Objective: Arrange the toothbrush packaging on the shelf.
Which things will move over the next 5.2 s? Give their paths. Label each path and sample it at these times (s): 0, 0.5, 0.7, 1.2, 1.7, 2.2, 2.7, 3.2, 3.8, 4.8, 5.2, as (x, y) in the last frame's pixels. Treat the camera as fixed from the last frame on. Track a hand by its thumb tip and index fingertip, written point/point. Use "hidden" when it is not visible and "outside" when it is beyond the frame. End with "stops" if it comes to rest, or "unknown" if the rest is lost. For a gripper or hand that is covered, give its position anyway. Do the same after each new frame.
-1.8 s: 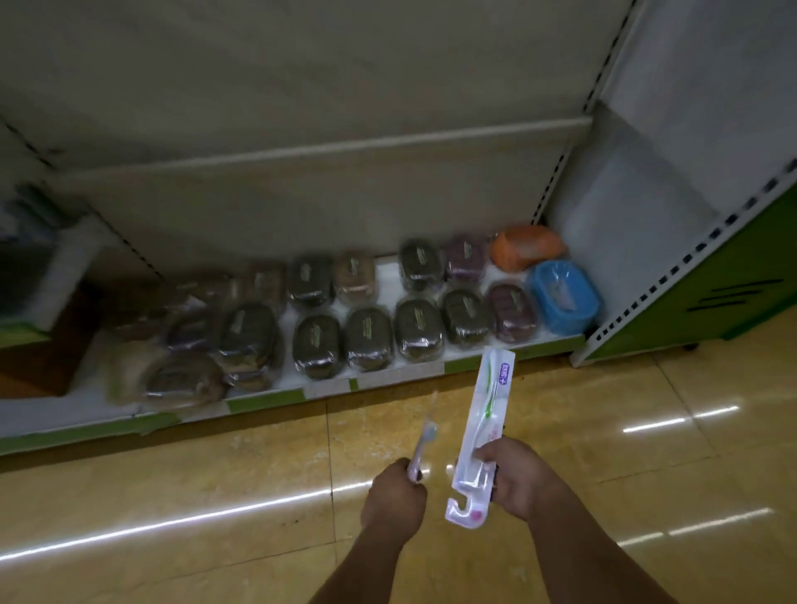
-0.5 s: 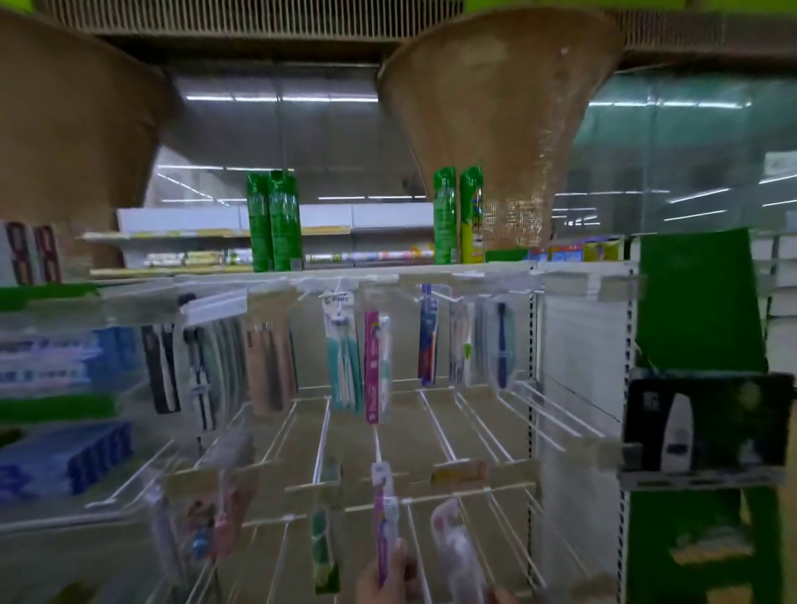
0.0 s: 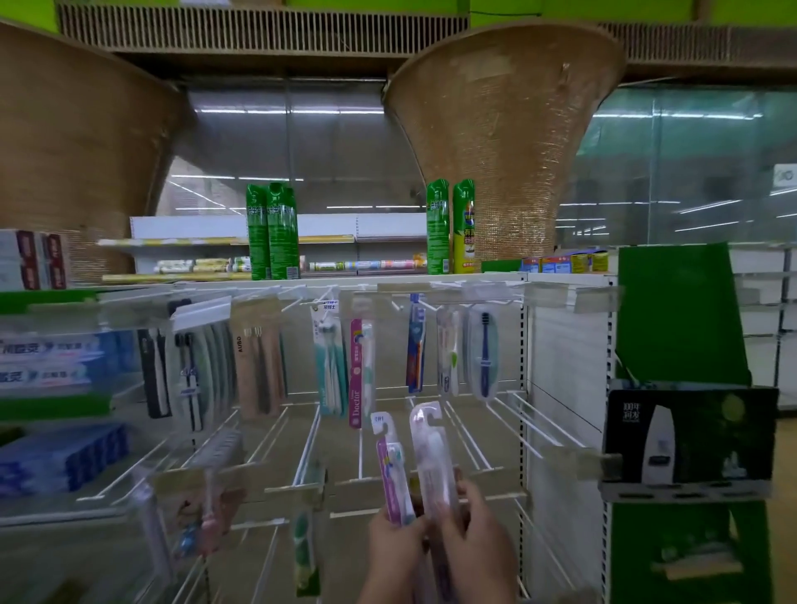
white pack with green toothbrush: hidden (444, 416) (448, 392) (456, 365) (456, 360) (451, 353) (451, 353) (451, 353) (451, 353) (455, 350) (450, 345)
pink Doctor toothbrush pack: hidden (411, 433) (416, 410) (422, 379) (423, 379) (419, 381) (396, 371) (370, 361) (362, 351) stops

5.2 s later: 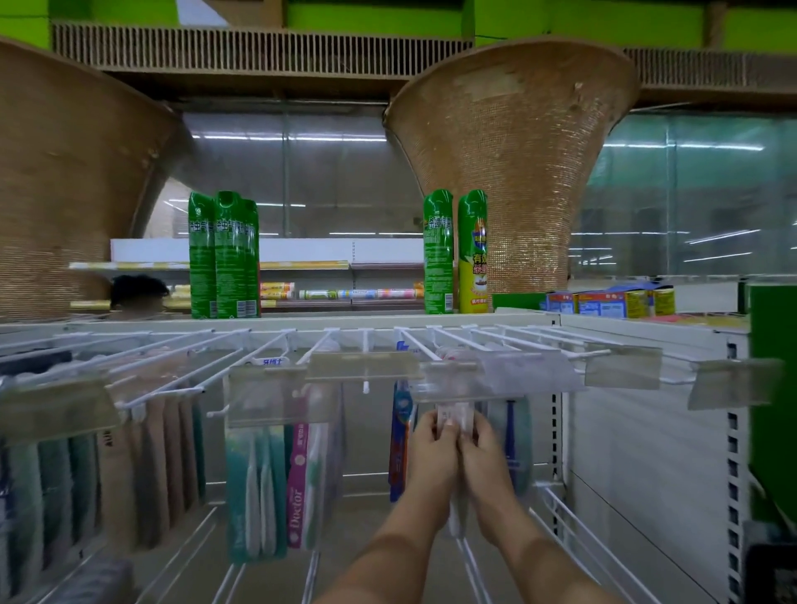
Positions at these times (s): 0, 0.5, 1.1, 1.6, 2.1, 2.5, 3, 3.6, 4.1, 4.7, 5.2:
white pack with green toothbrush: (456, 446) (426, 493) (354, 447) (374, 447) (377, 439) (364, 439) stops
bunch of white toothbrush packs: hidden (444, 439) (444, 439) (444, 439) (444, 439) (446, 432) (444, 440) (447, 446) (454, 469) (475, 512) (455, 524)
left hand: (451, 421)/(462, 417) (419, 477)/(430, 466) (349, 423)/(359, 407) (366, 421)/(375, 411) (372, 431)/(359, 415) (395, 458)/(390, 443) (436, 412)/(428, 394) (439, 423)/(458, 420) (449, 455)/(470, 442) (464, 488)/(482, 466) (443, 478)/(452, 484)
right hand: (450, 426)/(439, 411) (422, 481)/(412, 456) (361, 428)/(349, 408) (376, 426)/(371, 416) (380, 426)/(380, 438) (460, 419)/(467, 410) (447, 424)/(445, 411) (440, 419)/(439, 414) (461, 455)/(477, 418) (479, 498)/(497, 451) (457, 489)/(453, 457)

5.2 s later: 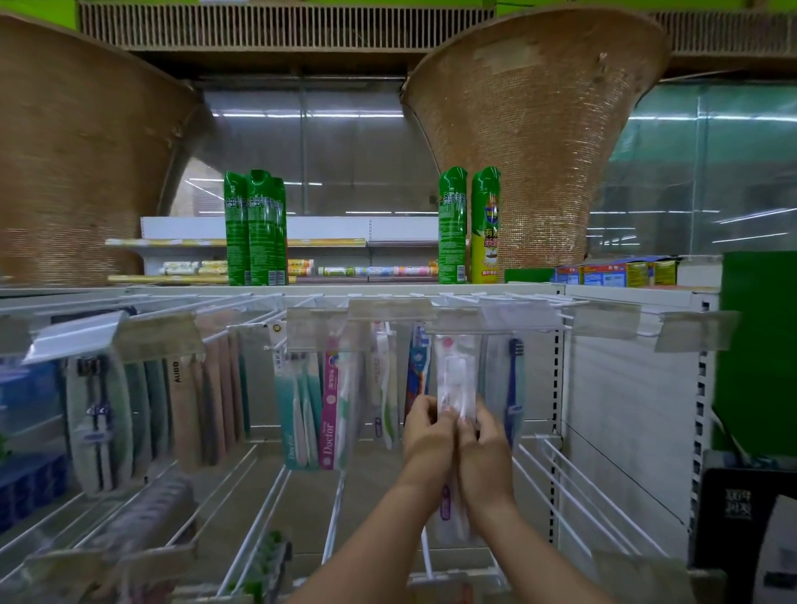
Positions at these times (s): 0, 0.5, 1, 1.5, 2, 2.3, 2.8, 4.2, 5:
bunch of white toothbrush packs: (456, 430) (396, 412) (382, 398) (377, 397) (375, 402) (372, 398) (375, 392) (388, 393) (388, 393)
left hand: (449, 408)/(457, 412) (388, 393)/(394, 390) (376, 380)/(369, 352) (374, 378)/(377, 356) (359, 393)/(372, 378) (337, 403)/(355, 397) (352, 391)/(369, 386) (484, 392)/(476, 369) (510, 379)/(508, 372)
right hand: (461, 418)/(458, 395) (391, 399)/(376, 381) (387, 385)/(373, 357) (377, 384)/(370, 363) (387, 391)/(379, 386) (396, 393)/(389, 389) (403, 381)/(394, 385) (508, 367)/(511, 364) (516, 379)/(507, 369)

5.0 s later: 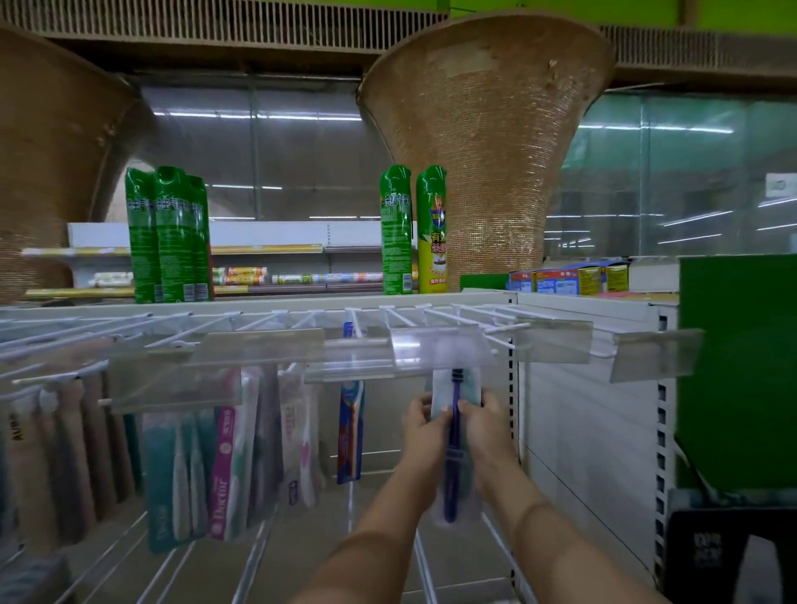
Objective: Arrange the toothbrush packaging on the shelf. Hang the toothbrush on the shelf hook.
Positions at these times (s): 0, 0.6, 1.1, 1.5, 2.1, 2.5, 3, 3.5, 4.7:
clear oval pack with dark blue toothbrush: (455, 442) (483, 478) (476, 545) (447, 509) (470, 550) (469, 546) (465, 520) (441, 494) (408, 437)
left hand: (450, 409)/(450, 400) (478, 443)/(476, 428) (462, 490)/(468, 491) (433, 461)/(433, 448) (420, 421)/(393, 386) (428, 394)/(425, 363) (406, 363)/(404, 345) (411, 365)/(409, 350) (407, 405)/(395, 395)
right hand: (458, 408)/(448, 397) (483, 436)/(475, 425) (476, 480)/(464, 478) (449, 455)/(435, 434) (467, 483)/(451, 462) (464, 468)/(440, 450) (456, 448)/(433, 421) (438, 437)/(422, 406) (410, 385)/(412, 399)

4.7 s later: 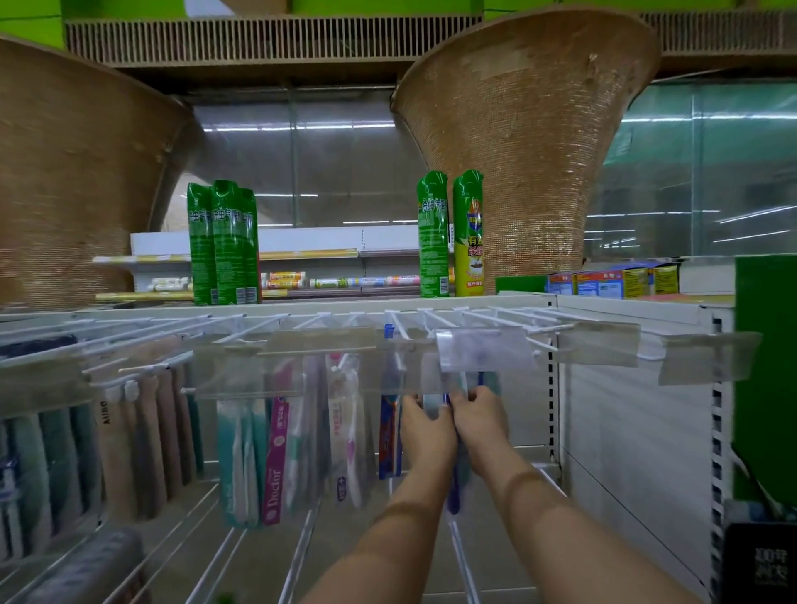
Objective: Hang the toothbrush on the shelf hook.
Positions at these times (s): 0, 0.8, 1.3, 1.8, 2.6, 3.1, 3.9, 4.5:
clear oval pack with dark blue toothbrush: (451, 436) (435, 421) (435, 421) (435, 421) (435, 421) (435, 421) hidden hidden
clear oval pack with dark blue toothbrush: (488, 384) (478, 389) (490, 414) (512, 447) (561, 495) (501, 544) (475, 504) (484, 511)
left hand: (448, 406)/(436, 396) (480, 381)/(496, 380) (480, 384)/(480, 377) (495, 409)/(491, 398) (527, 442)/(533, 433) (461, 424)/(484, 429) (447, 393)/(443, 372) (437, 387)/(465, 388)
right hand: (450, 386)/(452, 400) (484, 383)/(480, 386) (483, 365)/(478, 368) (512, 411)/(506, 400) (545, 436)/(536, 420) (488, 451)/(476, 429) (474, 428)/(462, 404) (494, 422)/(490, 399)

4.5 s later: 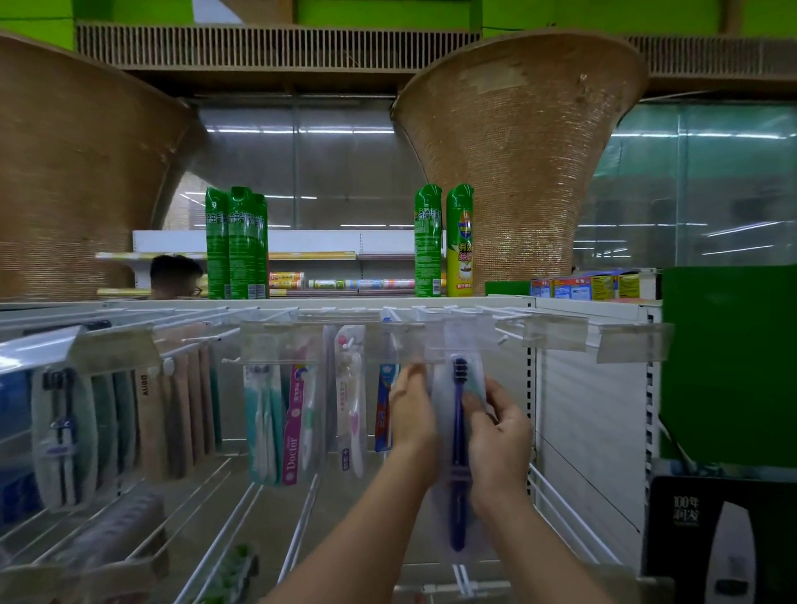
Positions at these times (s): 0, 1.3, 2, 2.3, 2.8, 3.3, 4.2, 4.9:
clear oval pack with dark blue toothbrush: (458, 448) (449, 426) (426, 414) stops
left hand: (426, 362)/(448, 364) (412, 369)/(431, 376) (409, 398)/(416, 385) (384, 416)/(393, 411) (309, 502)/(320, 498) (200, 480)/(211, 470) (253, 385)/(268, 380) (263, 382)/(268, 384)
right hand: (470, 389)/(468, 373) (453, 376)/(447, 390) (447, 383)/(443, 389) (452, 402)/(457, 396) (405, 473)/(407, 463) (296, 446)/(297, 437) (254, 382)/(265, 367) (275, 405)/(280, 379)

